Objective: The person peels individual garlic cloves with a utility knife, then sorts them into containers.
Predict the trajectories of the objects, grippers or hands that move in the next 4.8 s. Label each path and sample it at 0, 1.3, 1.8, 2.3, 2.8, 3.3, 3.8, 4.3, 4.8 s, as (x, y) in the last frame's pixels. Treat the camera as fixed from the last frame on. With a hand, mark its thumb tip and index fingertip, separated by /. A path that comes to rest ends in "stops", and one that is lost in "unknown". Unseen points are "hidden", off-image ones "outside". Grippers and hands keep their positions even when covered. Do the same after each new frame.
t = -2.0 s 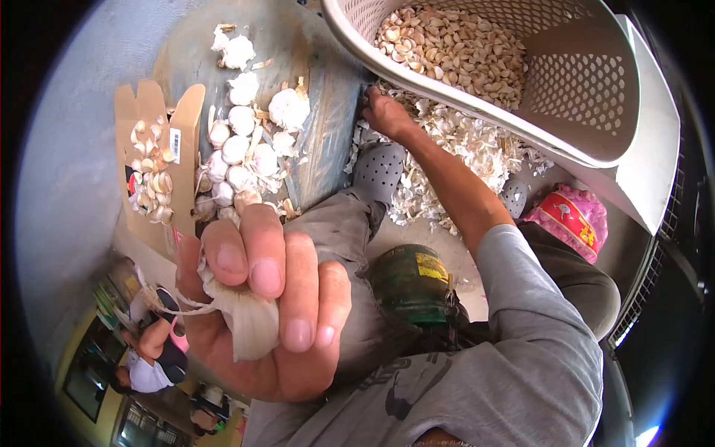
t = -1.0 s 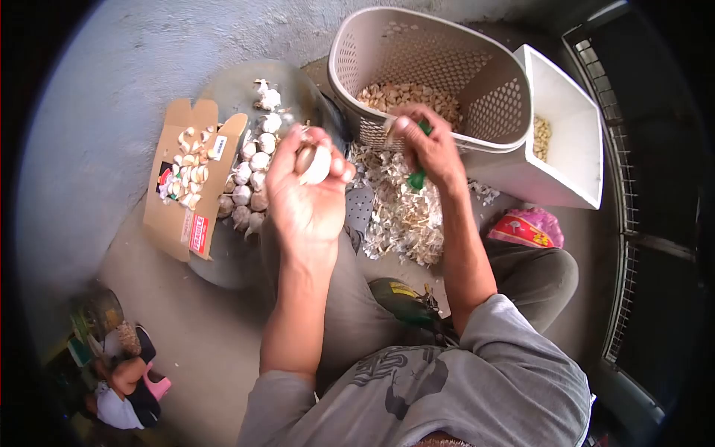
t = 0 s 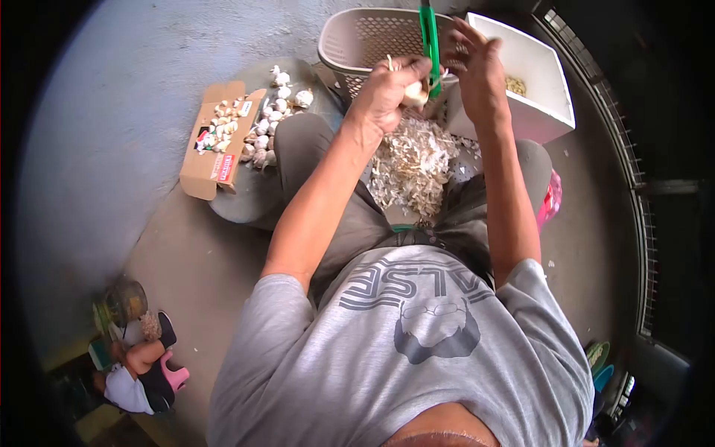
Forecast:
green utility knife: (430, 47) (630, 151) (608, 126) (571, 77) (455, 40) (443, 42) (422, 36) (412, 36) (413, 41)
garlic bulb with stem: (414, 94) (594, 193) (574, 168) (543, 116) (437, 72) (404, 45) (408, 49) (399, 55) (398, 59)
left hand: (428, 61)/(433, 68) (616, 168)/(607, 183) (602, 142)/(599, 157) (567, 93)/(566, 105) (452, 52)/(454, 60) (406, 25)/(412, 32) (399, 27)/(413, 47) (391, 40)/(404, 52) (400, 45)/(405, 55)
right hand: (493, 35)/(457, 22) (311, 238)/(308, 266) (321, 236)/(309, 254) (334, 212)/(318, 223) (488, 35)/(467, 30) (430, 30)/(431, 36) (410, 38)/(420, 44) (400, 39)/(406, 31) (402, 47)/(408, 35)

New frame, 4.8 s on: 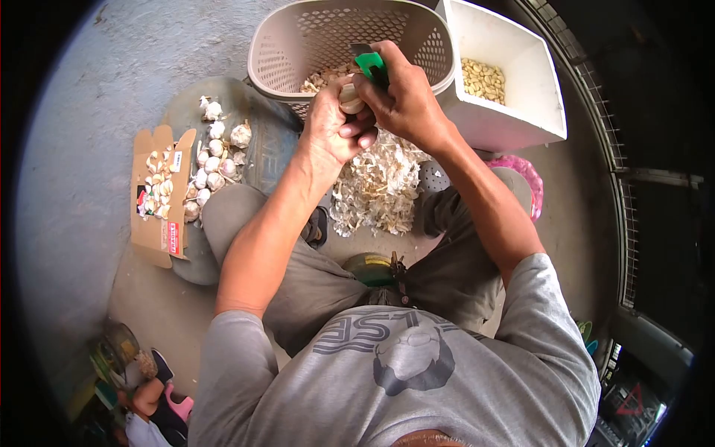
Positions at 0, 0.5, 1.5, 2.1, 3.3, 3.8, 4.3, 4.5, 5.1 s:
green utility knife: (374, 70) (399, 73) (385, 59) (384, 62) (384, 63) (382, 65) (382, 65) (385, 65) (393, 73)
garlic bulb with stem: (352, 97) (370, 80) (346, 52) (345, 52) (347, 49) (347, 50) (346, 52) (347, 51) (355, 57)
left hand: (354, 71)/(361, 91) (342, 53)/(381, 88) (361, 59)/(343, 46) (362, 61)/(347, 58) (359, 58)/(349, 55) (358, 59)/(348, 54) (355, 61)/(346, 53) (357, 61)/(347, 50) (360, 70)/(347, 57)
right hand: (356, 83)/(365, 60) (372, 59)/(374, 73) (389, 71)/(388, 57) (389, 75)/(393, 66) (386, 75)/(387, 61) (385, 79)/(382, 61) (388, 79)/(387, 62) (388, 78)/(387, 62) (399, 84)/(397, 73)

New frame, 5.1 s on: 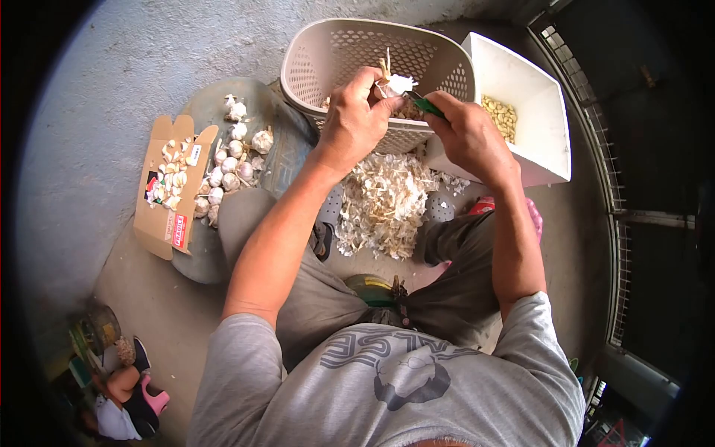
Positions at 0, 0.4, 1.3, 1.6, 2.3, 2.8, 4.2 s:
green utility knife: (428, 106) (425, 112) (417, 112) (439, 99) (448, 129) stops
garlic bulb with stem: (395, 86) (394, 94) (390, 91) (397, 92) (422, 100) (418, 102) (418, 105)
left hand: (398, 99)/(388, 85) (394, 105)/(385, 91) (394, 101)/(385, 90) (394, 99)/(389, 81) (415, 107)/(421, 89) (406, 110)/(409, 106) (405, 104)/(412, 112)
right hand: (432, 118)/(431, 107) (435, 121)/(431, 113) (429, 122)/(429, 118) (429, 103)/(435, 91) (426, 104)/(420, 94) (417, 117)/(415, 93) (414, 114)/(413, 94)

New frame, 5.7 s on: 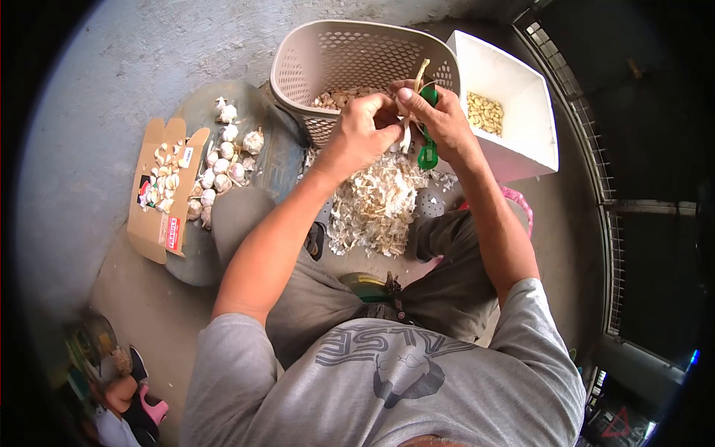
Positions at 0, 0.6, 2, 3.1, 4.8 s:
green utility knife: (428, 125) (395, 115) (400, 95) (404, 97) (401, 139)
garlic bulb with stem: (403, 110) (374, 104) (371, 95) (367, 95) (385, 86)
left hand: (398, 128)/(401, 116) (359, 85)/(394, 99) (333, 63)/(384, 85) (333, 57)/(373, 81) (403, 91)/(386, 102)
right hand: (403, 90)/(401, 96) (370, 118)/(373, 101) (376, 75)/(376, 82) (379, 96)/(389, 100) (391, 77)/(385, 88)

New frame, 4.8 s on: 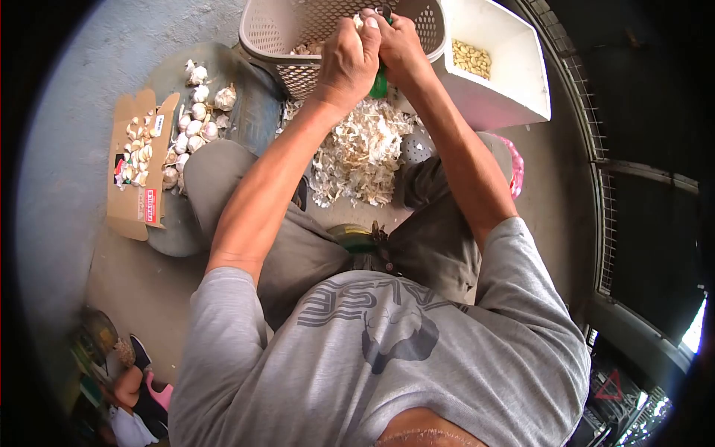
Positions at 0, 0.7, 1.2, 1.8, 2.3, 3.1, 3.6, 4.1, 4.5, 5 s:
green utility knife: (380, 76) (407, 89) (405, 53) (395, 62) (386, 69) (389, 51) (393, 56) (394, 61) (404, 52) (413, 55)
garlic bulb with stem: (360, 22) (365, 32) (372, 36) (358, 29) (347, 23) (344, 39) (348, 51) (342, 49) (332, 45) (339, 43)
left hand: (379, 23)/(361, 37) (346, 16)/(372, 18) (363, 19)/(377, 27) (341, 15)/(361, 34) (314, 11)/(339, 19) (323, 4)/(359, 28) (348, 12)/(359, 30) (337, 14)/(353, 28) (325, 9)/(341, 25) (338, 6)/(353, 26)
right hand: (366, 13)/(360, 26) (373, 100)/(367, 93) (368, 34)/(373, 31) (357, 19)/(363, 23) (383, 10)/(359, 14) (356, 20)/(359, 15) (367, 24)/(364, 31) (370, 32)/(367, 25) (380, 26)/(380, 20) (378, 6)/(372, 4)

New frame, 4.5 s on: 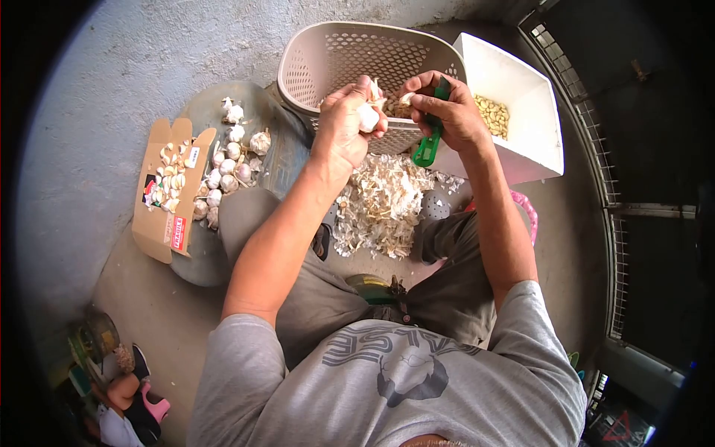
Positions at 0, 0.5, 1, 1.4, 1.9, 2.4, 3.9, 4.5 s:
green utility knife: (432, 123) (440, 127) (413, 110) (427, 142) (450, 124) (431, 123) (450, 147) (469, 175)
garlic bulb with stem: (369, 112) (376, 112) (379, 120) (386, 125) (385, 116) (380, 119) hidden hidden
left hand: (364, 75)/(377, 92) (376, 75)/(388, 94) (390, 81)/(393, 107) (403, 99)/(402, 111) (400, 96)/(401, 108) (394, 87)/(386, 99) (442, 169)/(436, 164) (445, 182)/(442, 173)
right hand: (412, 96)/(412, 90) (412, 77)/(405, 73) (384, 110)/(389, 97) (411, 96)/(392, 98) (429, 77)/(422, 78) (401, 96)/(403, 95) (305, 63)/(302, 34) (239, 345)/(235, 349)

